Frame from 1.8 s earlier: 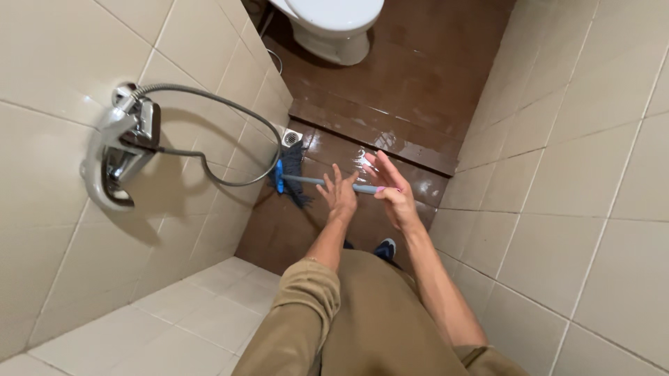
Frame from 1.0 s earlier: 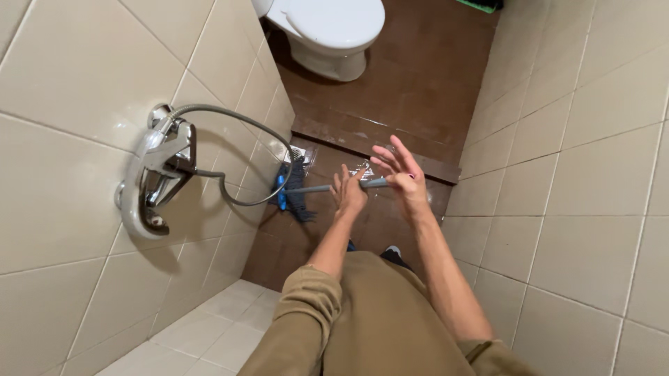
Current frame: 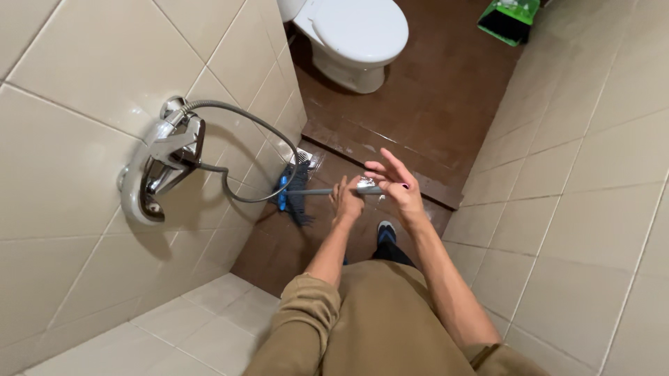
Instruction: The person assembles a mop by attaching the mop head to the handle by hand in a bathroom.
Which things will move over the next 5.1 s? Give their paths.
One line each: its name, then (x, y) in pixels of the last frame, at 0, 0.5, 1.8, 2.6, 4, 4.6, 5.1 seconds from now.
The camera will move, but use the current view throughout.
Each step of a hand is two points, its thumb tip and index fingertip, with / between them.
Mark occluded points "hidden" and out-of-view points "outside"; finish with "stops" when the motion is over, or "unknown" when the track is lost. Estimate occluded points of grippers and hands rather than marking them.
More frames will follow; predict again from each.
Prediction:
blue string mop with gray handle: (326, 191) (337, 193) (376, 196) (396, 196) (378, 219) (338, 246) (308, 270)
left hand: (362, 193)/(359, 175) (365, 200)/(363, 184) (407, 174)/(404, 172) (420, 180)/(414, 177) (409, 207)/(398, 190) (369, 231)/(360, 220) (340, 240)/(336, 232)
right hand: (384, 187)/(382, 150) (392, 187)/(394, 149) (454, 190)/(428, 152) (450, 200)/(438, 174) (443, 205)/(437, 167) (398, 228)/(389, 184) (354, 259)/(341, 215)

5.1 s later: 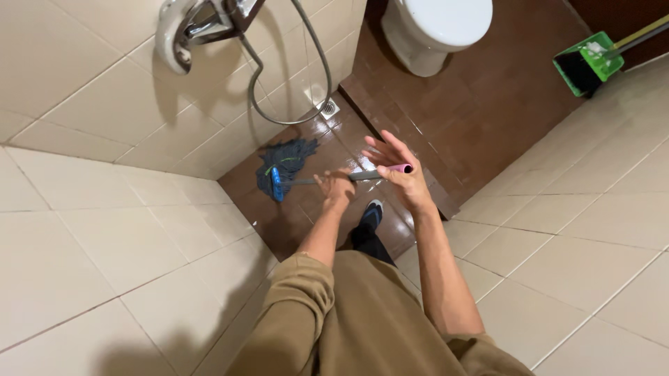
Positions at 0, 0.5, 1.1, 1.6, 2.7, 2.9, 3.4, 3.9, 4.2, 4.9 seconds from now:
blue string mop with gray handle: (318, 181) (280, 179) (254, 185) (266, 182) (330, 167) (344, 159) (394, 144) (418, 146) stops
left hand: (352, 179)/(351, 170) (320, 171)/(321, 169) (298, 176)/(297, 173) (306, 176)/(306, 174) (358, 158)/(362, 155) (377, 153)/(381, 150) (421, 146)/(419, 141) (441, 153)/(440, 149) (439, 161)/(436, 148) (437, 159)/(437, 156)
right hand: (379, 171)/(383, 131) (326, 164)/(329, 122) (298, 162)/(298, 120) (313, 163)/(315, 124) (385, 141)/(379, 99) (408, 134)/(400, 91) (450, 133)/(442, 87) (479, 141)/(475, 100) (462, 145)/(458, 117) (484, 132)/(487, 106)

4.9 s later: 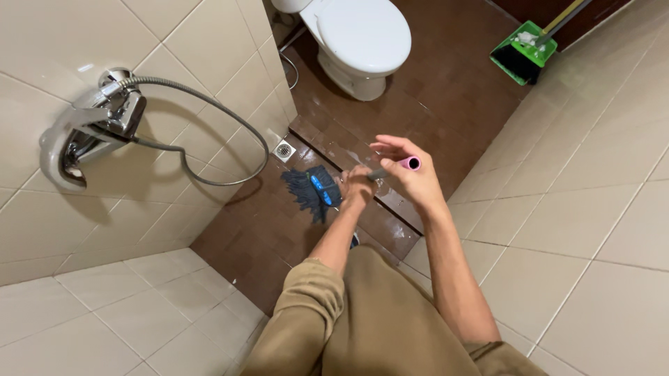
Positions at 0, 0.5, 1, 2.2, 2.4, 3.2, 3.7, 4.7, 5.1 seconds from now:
blue string mop with gray handle: (345, 182) (345, 185) (337, 199) (233, 233) (216, 244) (209, 247) (225, 246) (276, 210) (313, 185)
left hand: (372, 180)/(373, 176) (381, 178)/(377, 177) (377, 197)/(370, 185) (278, 215)/(275, 208) (261, 217)/(257, 213) (258, 222)/(256, 213) (271, 231)/(266, 220) (321, 201)/(310, 184) (355, 186)/(348, 163)
right hand: (382, 163)/(380, 138) (397, 160)/(395, 122) (401, 175)/(397, 141) (264, 199)/(264, 160) (245, 211)/(244, 175) (235, 216)/(236, 179) (256, 228)/(255, 192) (324, 181)/(329, 151) (379, 165)/(384, 143)

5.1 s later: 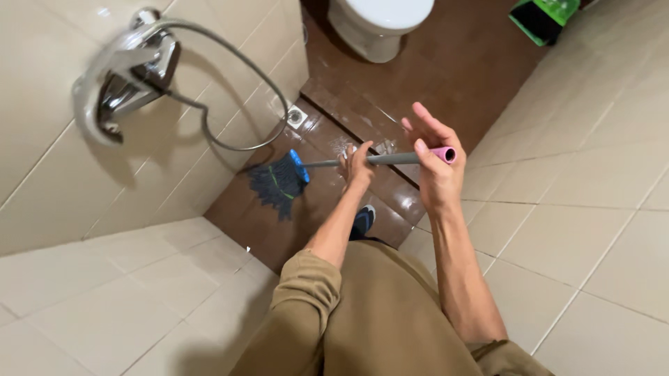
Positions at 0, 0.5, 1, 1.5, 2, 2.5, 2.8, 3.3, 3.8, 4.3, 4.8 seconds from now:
blue string mop with gray handle: (337, 163) (425, 167) (469, 207) (442, 193) (395, 162) (342, 135) (336, 131) (325, 140) (380, 185) (431, 247) (484, 315)
left hand: (377, 164)/(370, 140) (442, 186)/(455, 168) (476, 235)/(490, 230) (451, 233)/(464, 223) (404, 199)/(416, 185) (345, 160)/(352, 148) (344, 161)/(353, 145) (347, 161)/(346, 150) (407, 203)/(408, 182) (457, 257)/(456, 238) (485, 311)/(492, 300)
right hand: (418, 142)/(424, 117) (535, 181)/(554, 159) (579, 234)/(607, 221) (543, 241)/(582, 237) (472, 199)/(490, 188) (388, 161)/(388, 148) (385, 160)/(414, 139) (375, 175)/(413, 151) (461, 222)/(492, 203) (542, 318)/(577, 303) (554, 374)/(592, 362)

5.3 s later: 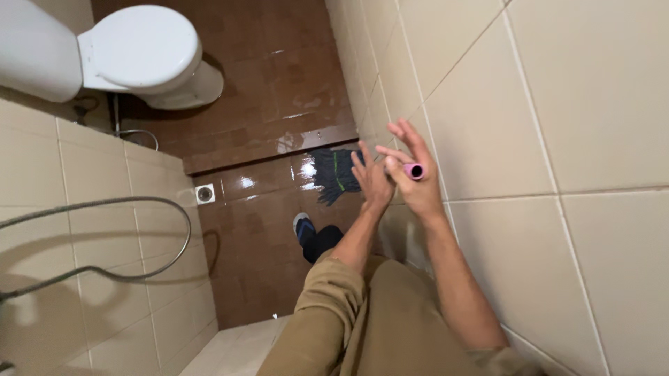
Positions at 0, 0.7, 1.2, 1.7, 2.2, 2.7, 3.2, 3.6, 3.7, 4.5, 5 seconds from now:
blue string mop with gray handle: (376, 170) (298, 207) (230, 227) (192, 241) (174, 252) (205, 249) (260, 234) (316, 220) (332, 220) (368, 204) (334, 211)
left hand: (392, 167)/(391, 153) (337, 207)/(343, 193) (277, 227)/(279, 207) (244, 234)/(244, 216) (226, 237)/(227, 222) (252, 234)/(252, 218) (301, 219)/(302, 204) (354, 205)/(357, 192) (369, 205)/(374, 193) (394, 201)/(399, 191) (369, 207)/(375, 203)
right hand: (388, 160)/(403, 120) (342, 192)/(356, 151) (261, 213)/(267, 180) (213, 219)/(215, 189) (180, 231)/(179, 200) (229, 221)/(228, 191) (298, 215)/(293, 187) (359, 201)/(356, 165) (372, 202)/(370, 165) (401, 197)/(405, 168) (378, 208)/(380, 179)

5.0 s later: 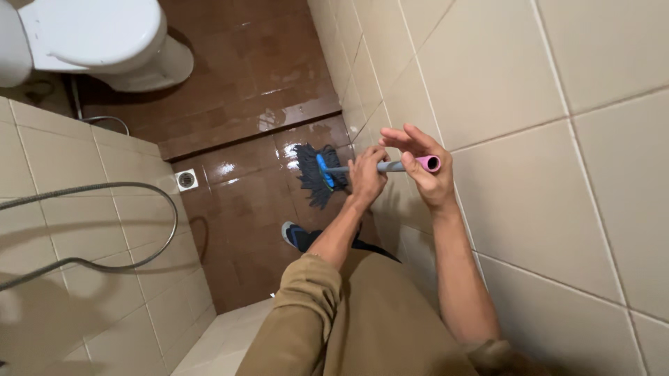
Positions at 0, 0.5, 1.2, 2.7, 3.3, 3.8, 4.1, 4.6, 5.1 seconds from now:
blue string mop with gray handle: (350, 169) (289, 184) (213, 221) (304, 171) (392, 143) (385, 161) (384, 174) (391, 144) (382, 144)
left hand: (380, 169)/(387, 163) (327, 183)/(335, 168) (258, 215)/(251, 191) (335, 156)/(336, 139) (414, 150)/(410, 137) (408, 171)/(406, 150) (409, 177)/(415, 171) (409, 162)/(405, 155) (387, 157)/(391, 153)
right hand: (405, 156)/(407, 124) (336, 164)/(337, 126) (247, 196)/(244, 162) (359, 159)/(347, 122) (432, 164)/(429, 132) (434, 178)/(432, 144) (444, 169)/(445, 137) (416, 189)/(408, 174) (409, 182)/(413, 158)

